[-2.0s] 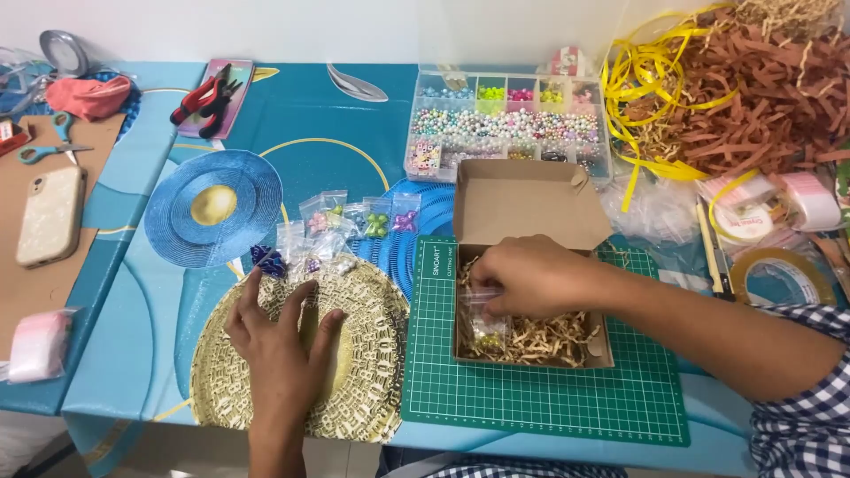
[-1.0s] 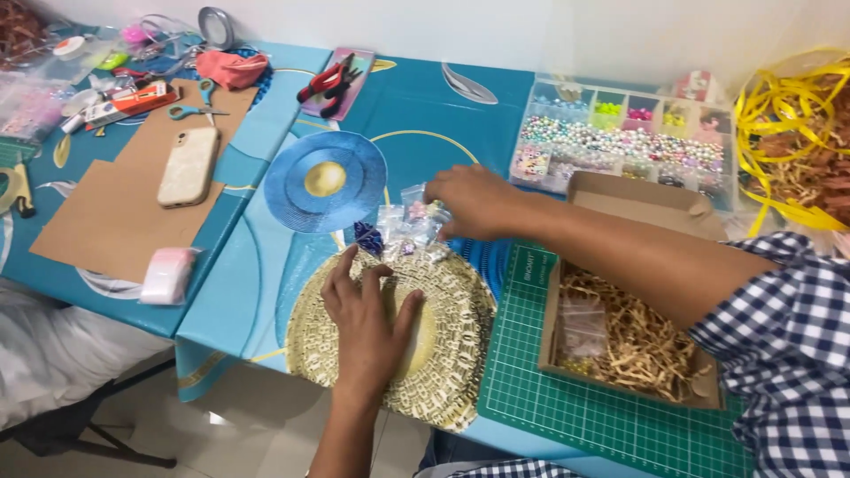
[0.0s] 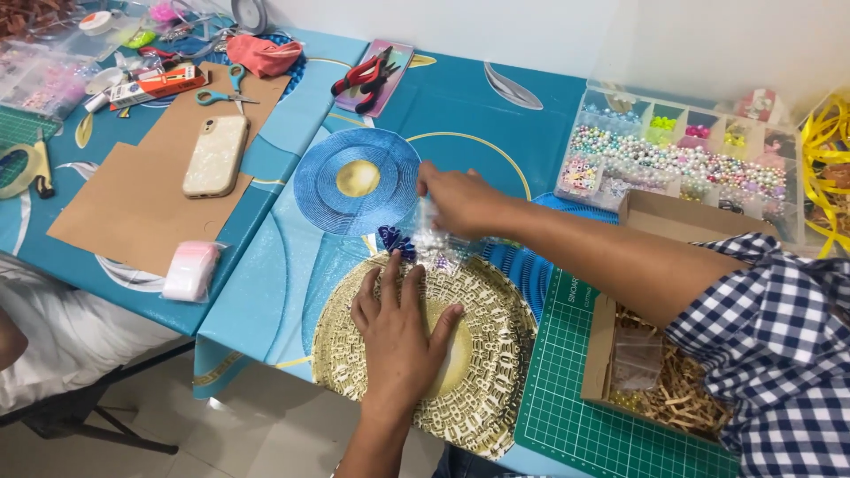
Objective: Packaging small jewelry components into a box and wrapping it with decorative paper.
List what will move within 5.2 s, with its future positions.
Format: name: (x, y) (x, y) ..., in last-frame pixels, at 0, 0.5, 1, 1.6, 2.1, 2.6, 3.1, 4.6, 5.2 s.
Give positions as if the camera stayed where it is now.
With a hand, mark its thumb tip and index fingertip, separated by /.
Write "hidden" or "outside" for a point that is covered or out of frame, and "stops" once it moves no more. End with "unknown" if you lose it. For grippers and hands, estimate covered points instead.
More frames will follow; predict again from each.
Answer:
small bag of white pearl beads: (433, 239) (431, 245) (439, 247) (694, 378) (659, 394) (663, 392) (670, 401) stops
small bags of purple beads: (543, 235) (543, 235) (543, 235) (543, 235) (543, 235) (543, 235) hidden (549, 238) (507, 249)
left hand: (459, 305)/(421, 268) (459, 306)/(423, 272) (455, 305)/(419, 288) (454, 311)/(419, 292) (457, 312)/(422, 293) (458, 312)/(426, 293) (460, 308)/(431, 296) (466, 316)/(446, 281) (471, 315)/(448, 282)
right hand: (436, 224)/(420, 200) (429, 249)/(428, 211) (434, 234)/(434, 233) (718, 373)/(723, 368) (668, 392)/(656, 370) (661, 392)/(665, 356) (521, 244)/(528, 241) (564, 228)/(551, 228) (511, 241)/(517, 240)

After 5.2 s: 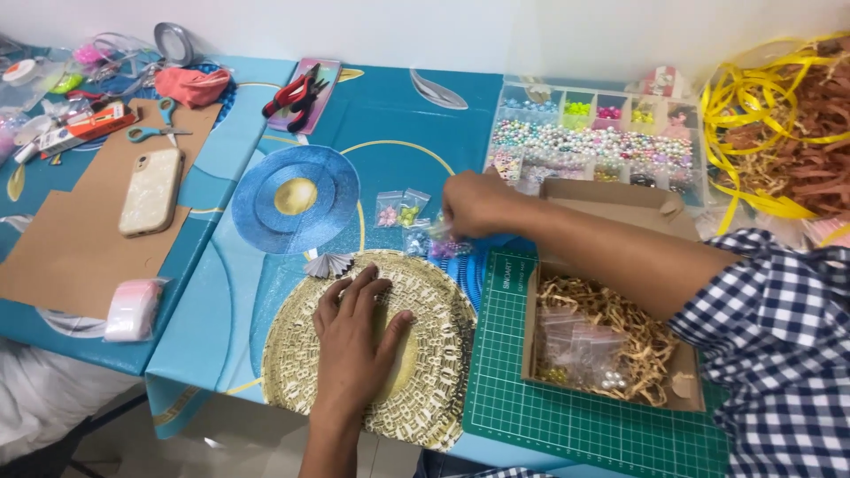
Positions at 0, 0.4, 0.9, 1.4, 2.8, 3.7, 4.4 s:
small bags of purple beads: (448, 244) (540, 240) (631, 362) (613, 358) (616, 368) (635, 296) (597, 315)
small bag of green beads: (444, 230) (556, 225) (667, 374) (652, 371) stops
left hand: (410, 312)/(390, 283) (422, 324)/(404, 288) (575, 363)/(585, 322) (578, 340)/(580, 321) (622, 360)/(615, 346) (603, 364)/(590, 330) (561, 351)/(579, 311)
right hand: (449, 236)/(454, 234) (571, 236)/(573, 232) (671, 355)/(663, 349) (641, 351)/(643, 348) (653, 308)/(645, 299) (663, 287)/(659, 278) (614, 320)/(611, 292)

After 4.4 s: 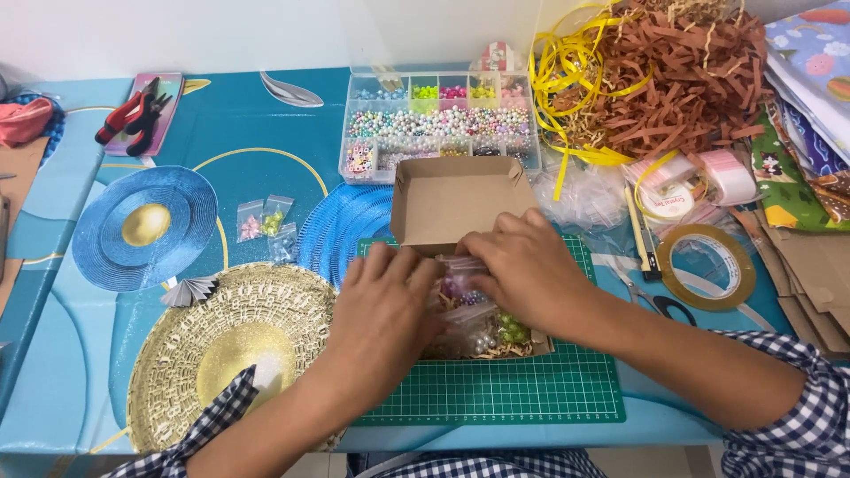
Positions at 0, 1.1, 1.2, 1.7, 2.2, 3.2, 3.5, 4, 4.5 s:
small bags of pink, yellow and blue beads: (270, 226) (270, 226) (270, 226) (270, 226) (276, 250) (313, 228) (328, 219) (345, 225) (477, 240)
left hand: (432, 324)/(438, 283) (434, 266)/(439, 259) (424, 258)/(423, 252) (285, 203)/(260, 178) (274, 223)/(284, 223) (281, 230)/(276, 215) (331, 233)/(338, 213) (359, 239)/(361, 217) (436, 260)/(436, 249)
right hand: (474, 285)/(468, 259) (492, 270)/(490, 259) (492, 261)/(488, 244) (425, 283)/(426, 267) (428, 283)/(429, 270) (354, 223)/(356, 218) (354, 237)/(346, 188) (352, 221)/(354, 212) (490, 236)/(485, 231)

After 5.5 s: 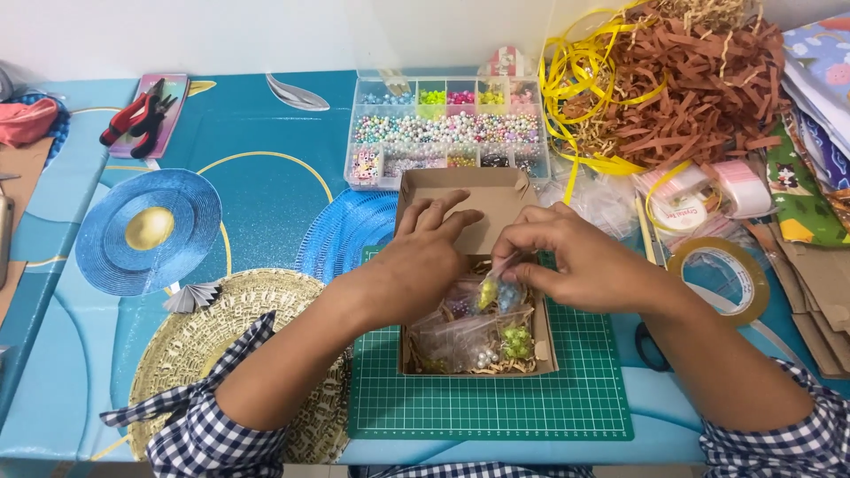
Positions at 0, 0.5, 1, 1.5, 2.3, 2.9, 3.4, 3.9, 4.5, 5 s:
brown cardboard box: (474, 272) (474, 272) (474, 272) (474, 272) (474, 272) (474, 272) (476, 265) (472, 255) stops
small bags of pink, yellow and blue beads: (497, 292) (485, 290) (485, 298) (495, 305) (491, 290) (486, 299) (480, 297) (474, 295) hidden hidden
left hand: (443, 284)/(462, 278) (449, 282)/(453, 279) (465, 280)/(467, 276) (462, 294)/(467, 282) (465, 278)/(467, 273) (470, 240)/(476, 228) (405, 232)/(381, 150) (389, 223)/(371, 131) (390, 222)/(385, 138) (387, 224)/(388, 141)
right hand: (509, 273)/(504, 278) (501, 276)/(501, 270) (501, 285)/(507, 285) (506, 287)/(515, 293) (515, 267)/(519, 264) (517, 281)/(522, 276) (478, 339)/(485, 317) (489, 312)/(490, 296) (427, 293)/(432, 286) (425, 277)/(428, 270)

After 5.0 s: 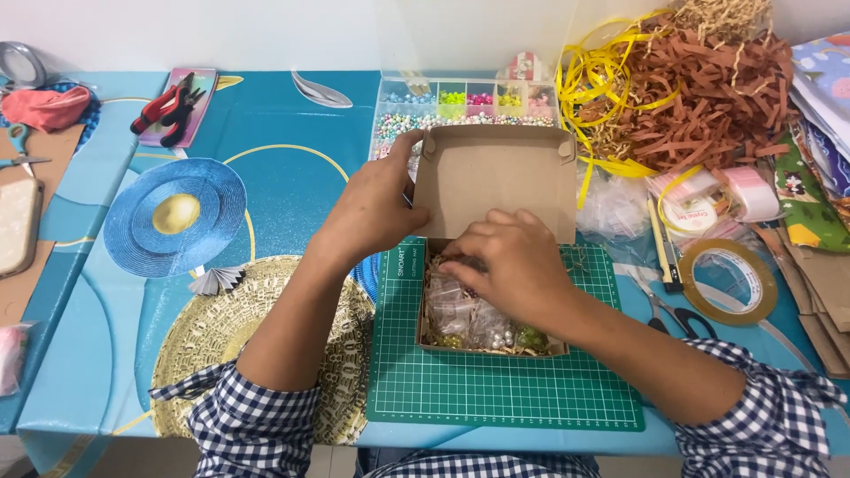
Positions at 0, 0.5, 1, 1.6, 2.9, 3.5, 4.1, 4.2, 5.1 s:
brown cardboard box: (497, 246) (493, 246) (494, 246) (493, 247) (498, 238) (504, 231) (498, 264) stops
small bags of pink, yellow and blue beads: hidden hidden (493, 284) (494, 285) (512, 266) (512, 266) hidden hidden hidden
left hand: (414, 213)/(418, 134) (414, 215)/(419, 135) (413, 215)/(419, 135) (415, 216)/(419, 135) (428, 203)/(430, 128) (429, 236)/(437, 194) (435, 230)/(439, 202) (434, 231)/(437, 204) (426, 242)/(436, 206)
right hand: (449, 266)/(451, 260) (446, 310)/(450, 291) (507, 309)/(510, 295) (512, 311)/(513, 315) (552, 242)/(602, 190) (566, 231)/(563, 225) (584, 248)/(556, 215) (581, 245)/(557, 211) (577, 282)/(564, 203)

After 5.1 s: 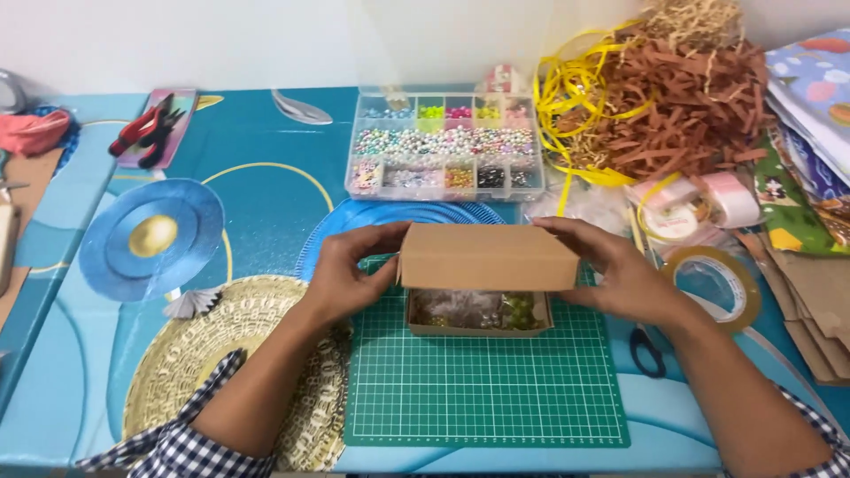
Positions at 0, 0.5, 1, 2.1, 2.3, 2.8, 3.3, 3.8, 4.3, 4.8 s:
brown cardboard box: (483, 275) (474, 283) (476, 284) (471, 283) (469, 277) (468, 258) (472, 264) (469, 269) (449, 262) (449, 263)
light blue patterned wrapping paper: (811, 64) (811, 64) (811, 64) (811, 64) (811, 64) (811, 64) (811, 64) (811, 64) (811, 64) outside
left hand: (402, 258)/(411, 222) (416, 266)/(425, 230) (440, 345)/(462, 242) (430, 330)/(458, 247) (435, 322)/(452, 243) (441, 330)/(428, 210) (446, 314)/(441, 227) (444, 326)/(460, 249) (428, 320)/(439, 247) (429, 322)/(439, 251)
right hand: (557, 296)/(540, 216) (559, 266)/(532, 236) (546, 341)/(512, 263) (533, 333)/(509, 266) (528, 330)/(507, 261) (535, 305)/(515, 229) (496, 313)/(508, 247) (494, 321)/(499, 231) (684, 220)/(691, 179) outside

